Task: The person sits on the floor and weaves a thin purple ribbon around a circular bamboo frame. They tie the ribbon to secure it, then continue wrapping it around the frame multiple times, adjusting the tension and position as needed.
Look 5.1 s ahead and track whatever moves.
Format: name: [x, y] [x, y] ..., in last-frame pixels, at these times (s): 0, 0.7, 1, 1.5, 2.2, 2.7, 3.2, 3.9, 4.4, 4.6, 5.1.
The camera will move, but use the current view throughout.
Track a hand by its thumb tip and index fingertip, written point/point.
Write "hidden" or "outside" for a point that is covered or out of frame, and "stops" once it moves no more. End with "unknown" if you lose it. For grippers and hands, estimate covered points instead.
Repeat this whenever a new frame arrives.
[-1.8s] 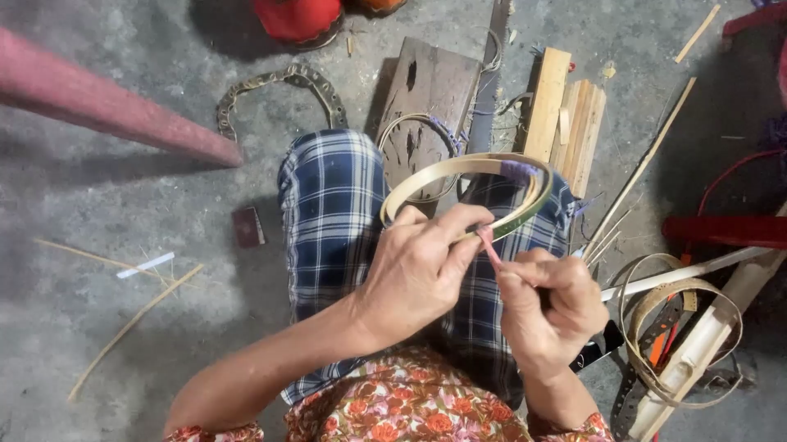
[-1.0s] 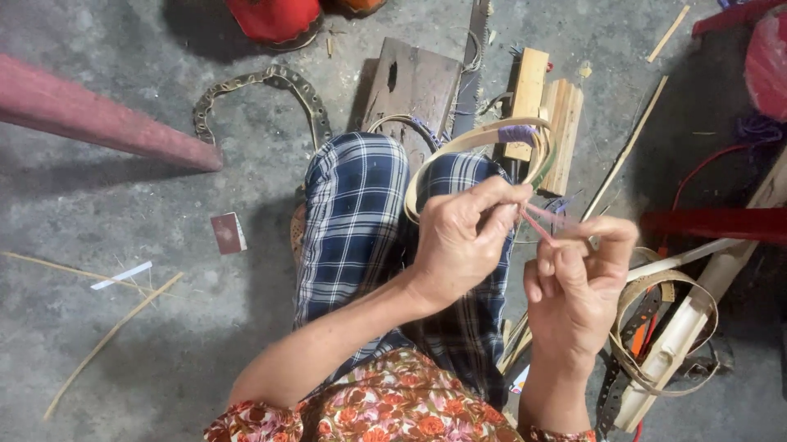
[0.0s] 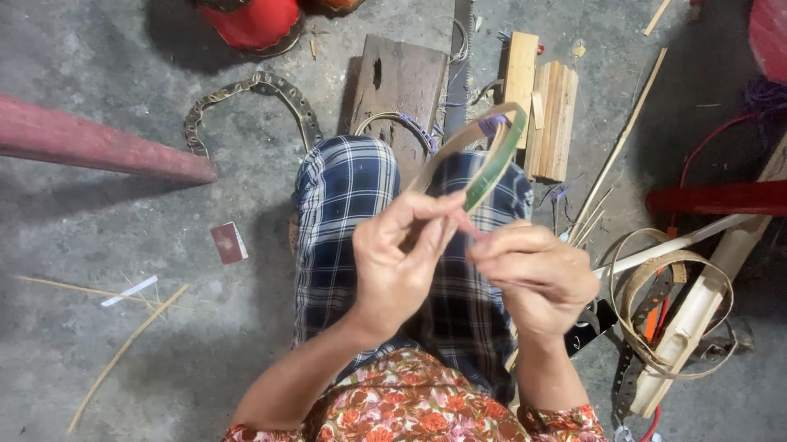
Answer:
green-edged bamboo hoop with purple binding: [467, 162] [454, 178] [461, 180] [463, 182] [464, 180] [461, 176] [455, 167] [460, 171] [463, 166] stops
pink ribbon: [469, 227] [489, 244] [493, 255] [497, 260] [492, 251] [478, 240] [477, 225] [478, 229] [486, 209] [484, 255] [484, 220]
left hand: [455, 218]/[469, 206] [466, 239]/[474, 223] [473, 245]/[481, 230] [476, 246]/[485, 233] [473, 246]/[483, 230] [462, 239]/[470, 222] [467, 232]/[469, 217] [474, 222]/[479, 206] [474, 216]/[480, 203] [480, 220]/[484, 207] [482, 220]/[481, 192]
right hand: [480, 277]/[484, 279] [527, 227]/[523, 230] [526, 219]/[524, 231] [518, 224]/[516, 241] [510, 220]/[511, 219] [491, 229]/[481, 235] [455, 251]/[470, 249] [465, 311]/[463, 326] [441, 303]/[448, 311] [535, 257]/[538, 235] [545, 202]/[532, 207]

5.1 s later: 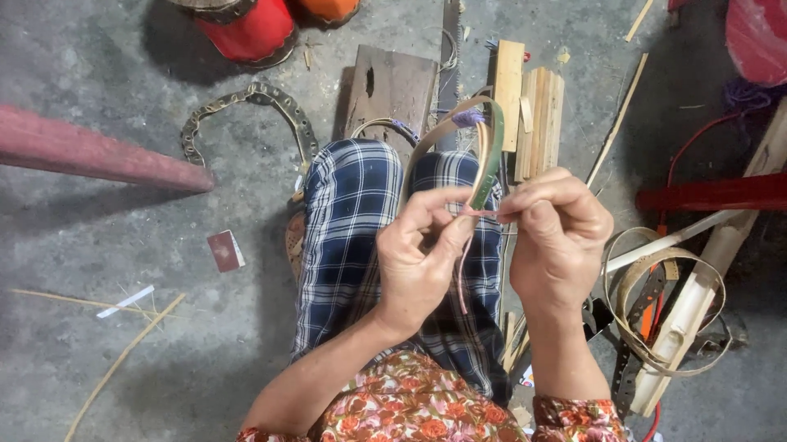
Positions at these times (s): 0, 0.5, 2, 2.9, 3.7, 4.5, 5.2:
left hand: [472, 217]/[470, 190] [478, 225]/[482, 234] [471, 194]/[471, 219] [463, 192]/[464, 205] [460, 200]/[457, 216] stops
right hand: [532, 198]/[520, 203] [542, 192]/[528, 206] [509, 189]/[485, 189] [486, 188]/[498, 191] [471, 209]/[484, 201] [473, 201]/[478, 206] [477, 208]/[481, 210]

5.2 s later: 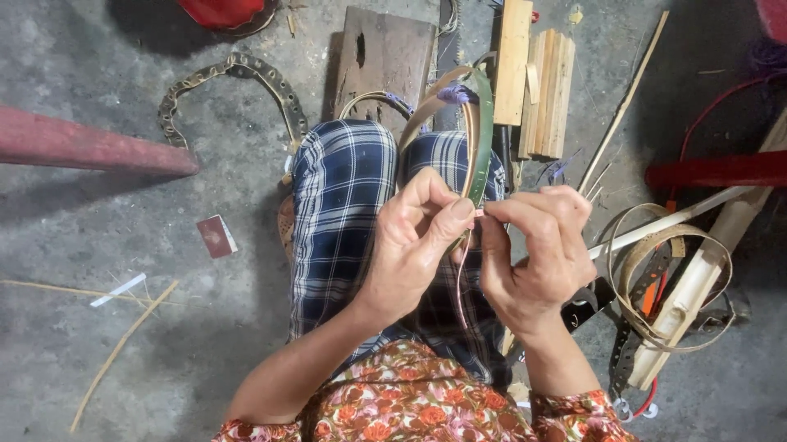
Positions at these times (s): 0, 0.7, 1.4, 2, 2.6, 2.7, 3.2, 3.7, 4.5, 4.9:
green-edged bamboo hoop with purple binding: [446, 156] [444, 153] [445, 151] [448, 156] [447, 172] [432, 171] [414, 137] [446, 140] [463, 147] [460, 144]
pink ribbon: [475, 217] [473, 220] [469, 255] [477, 260] [444, 180] [434, 163] [475, 190] [499, 172] [540, 183] [537, 195]
left hand: [468, 203]/[462, 221] [457, 201]/[455, 219] [474, 197]/[467, 219] [482, 195]/[474, 216] [442, 137]/[428, 162] [420, 129]/[422, 153] [445, 170]/[435, 182] [477, 160]/[469, 181] [527, 173]/[509, 189] [508, 157]/[496, 173]
right hand: [485, 203]/[490, 206] [460, 225]/[484, 213] [488, 197]/[493, 216] [500, 189]/[495, 216] [510, 163]/[511, 156] [498, 177]/[509, 170] [455, 210]/[485, 206] [477, 197]/[491, 197] [533, 198]/[532, 205] [523, 241]/[548, 244]

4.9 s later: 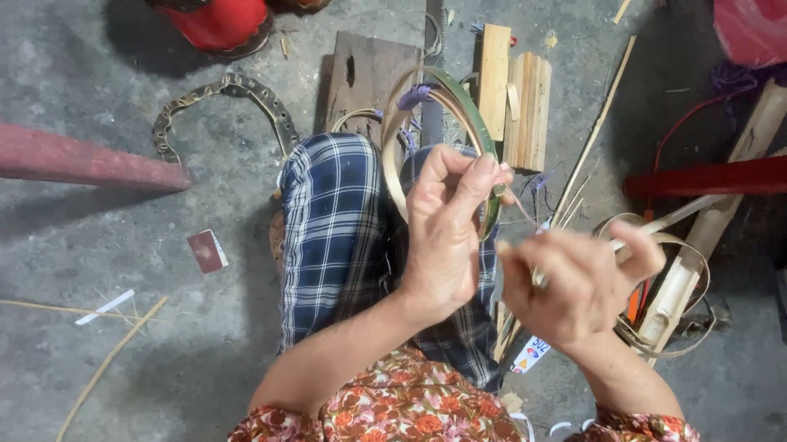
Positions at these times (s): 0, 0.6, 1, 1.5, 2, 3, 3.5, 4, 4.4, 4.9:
green-edged bamboo hoop with purple binding: [443, 153] [445, 160] [446, 159] [449, 174] [418, 191] [397, 161] [391, 158] [395, 167] [401, 172] [390, 165]
pink ribbon: [514, 199] [524, 184] [518, 187] [440, 264] [321, 240] hidden hidden hidden hidden hidden
left hand: [487, 165]/[476, 180] [508, 175]/[496, 190] [505, 167]/[495, 189] [454, 182]/[450, 191] [348, 182]/[374, 183] [391, 153]/[389, 160] [367, 159]/[373, 144] [388, 158]/[398, 144] [386, 147]/[391, 139] [359, 134]/[368, 125]
right hand: [504, 242]/[526, 244] [515, 185]/[517, 205] [512, 199]/[519, 221] [648, 252]/[613, 214] [474, 143]/[451, 91] [418, 108]/[392, 132] [423, 117]/[413, 137] [419, 120]/[423, 156] [427, 97]/[412, 134] [432, 103]/[405, 117]

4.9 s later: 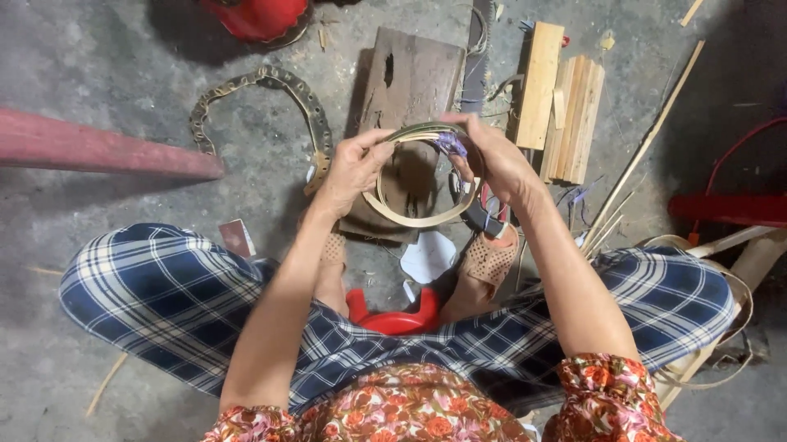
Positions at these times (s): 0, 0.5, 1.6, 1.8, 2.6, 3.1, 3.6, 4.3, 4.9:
green-edged bamboo hoop with purple binding: [422, 174] [441, 190] [450, 187] [436, 191] [438, 196] [445, 207] [442, 221] [452, 236] [422, 189]
pink ribbon: hidden hidden [406, 130] [385, 140] [410, 119] [418, 130] [398, 154] [405, 177] [394, 137]
left hand: [392, 142]/[402, 132] [401, 153]/[413, 142] [358, 169]/[403, 155] [351, 175]/[387, 203] [377, 207]/[422, 181] [382, 224]/[419, 240] [379, 221]/[398, 242] [382, 230]/[392, 257] [384, 173]/[391, 169]
right hand: [472, 113]/[441, 124] [496, 151]/[476, 130] [492, 148]/[491, 127] [476, 159]/[480, 133] [477, 172]/[473, 149] [486, 173]/[484, 148] [484, 190]/[483, 162] [497, 212]/[504, 186] [464, 170]/[464, 155]

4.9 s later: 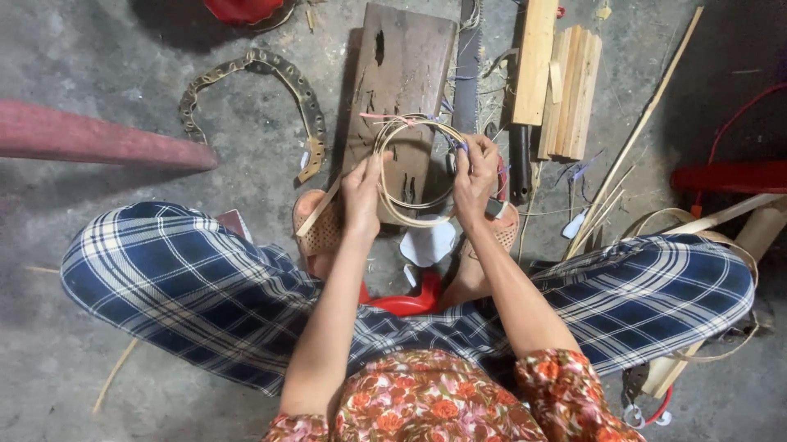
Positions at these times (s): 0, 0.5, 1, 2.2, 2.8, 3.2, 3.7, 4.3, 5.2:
green-edged bamboo hoop with purple binding: [421, 171] [396, 149] [396, 146] [400, 145] [399, 145] [431, 138] [425, 257] [426, 217] [404, 204]
pink ribbon: [390, 118] [372, 98] [369, 97] [373, 95] [372, 96] [374, 107] [383, 302] [365, 297] [388, 297]
left hand: [380, 155]/[388, 151] [352, 136]/[349, 134] [364, 150]/[351, 135] [365, 146]/[355, 133] [365, 146]/[354, 134] [399, 175]/[391, 150] [420, 185]/[466, 227] [405, 152]/[438, 193] [399, 129]/[421, 166]
right hand: [462, 149]/[462, 134] [435, 129]/[435, 118] [432, 123]/[432, 111] [435, 130]/[438, 112] [437, 128]/[439, 115] [476, 104]/[470, 87] [445, 230]/[439, 177] [428, 171]/[413, 123] [469, 178]/[481, 125]

